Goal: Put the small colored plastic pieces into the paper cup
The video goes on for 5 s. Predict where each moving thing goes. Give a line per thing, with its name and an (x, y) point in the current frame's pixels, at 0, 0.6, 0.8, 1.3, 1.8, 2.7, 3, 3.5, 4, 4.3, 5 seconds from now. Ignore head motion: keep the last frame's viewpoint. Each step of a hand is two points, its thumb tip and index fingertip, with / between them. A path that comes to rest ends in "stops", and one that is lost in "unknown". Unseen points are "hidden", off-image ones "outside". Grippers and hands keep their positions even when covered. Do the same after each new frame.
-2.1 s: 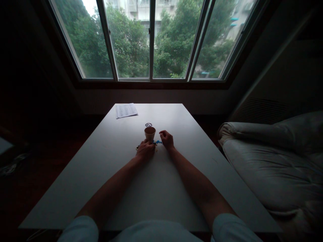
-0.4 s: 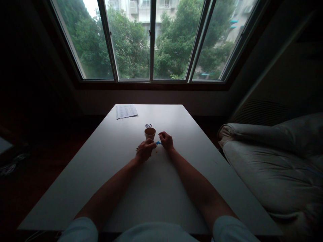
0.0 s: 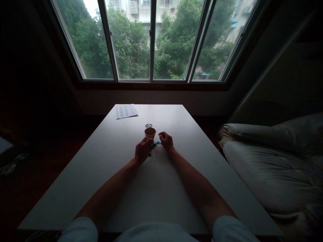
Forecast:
small dark plastic piece: (152, 140) (152, 140) (152, 140) (151, 140) (149, 132) hidden hidden hidden hidden hidden hidden
left hand: (152, 143)/(153, 143) (152, 142)/(153, 142) (151, 142)/(152, 142) (150, 141)/(152, 141) (145, 136)/(146, 131) (146, 136)/(147, 130) (146, 144)/(146, 144) (149, 152)/(152, 150) (149, 147)/(150, 146) (147, 150)/(147, 149) (146, 154)/(148, 153)

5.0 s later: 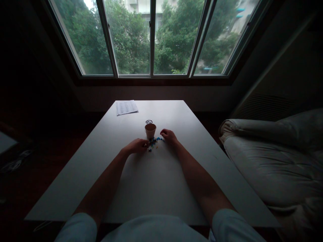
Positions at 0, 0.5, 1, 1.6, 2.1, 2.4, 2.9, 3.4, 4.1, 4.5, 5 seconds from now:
small plastic piece: hidden hidden hidden hidden hidden hidden (151, 141) (154, 128) hidden hidden hidden
small plastic piece: hidden hidden hidden hidden hidden hidden hidden (146, 141) (145, 132) (145, 124) hidden
left hand: (146, 149)/(148, 148) (146, 149)/(147, 148) (147, 148)/(148, 149) (146, 145)/(147, 145) (145, 144)/(146, 145) (145, 144)/(146, 144) (144, 144)/(146, 144) (144, 143)/(146, 143) (146, 134)/(146, 134) (146, 125)/(146, 125) (143, 133)/(144, 132)
right hand: (162, 134)/(161, 135) (162, 134)/(161, 134) (160, 137)/(159, 138) (156, 146)/(151, 146) (154, 146)/(151, 145) (154, 146)/(150, 145) (153, 144)/(151, 144) (155, 129)/(155, 128) (161, 128)/(159, 128) (157, 133)/(156, 133) (157, 135)/(155, 134)

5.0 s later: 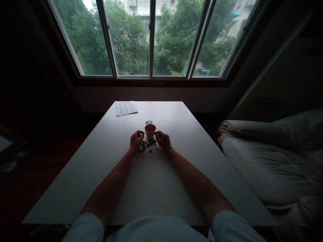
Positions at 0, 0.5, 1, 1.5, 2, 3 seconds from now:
left hand: (143, 134)/(143, 134) (149, 143)/(149, 142) (148, 142)/(149, 142) (150, 143)/(149, 144) (150, 144)/(150, 144) (149, 138)/(149, 139)

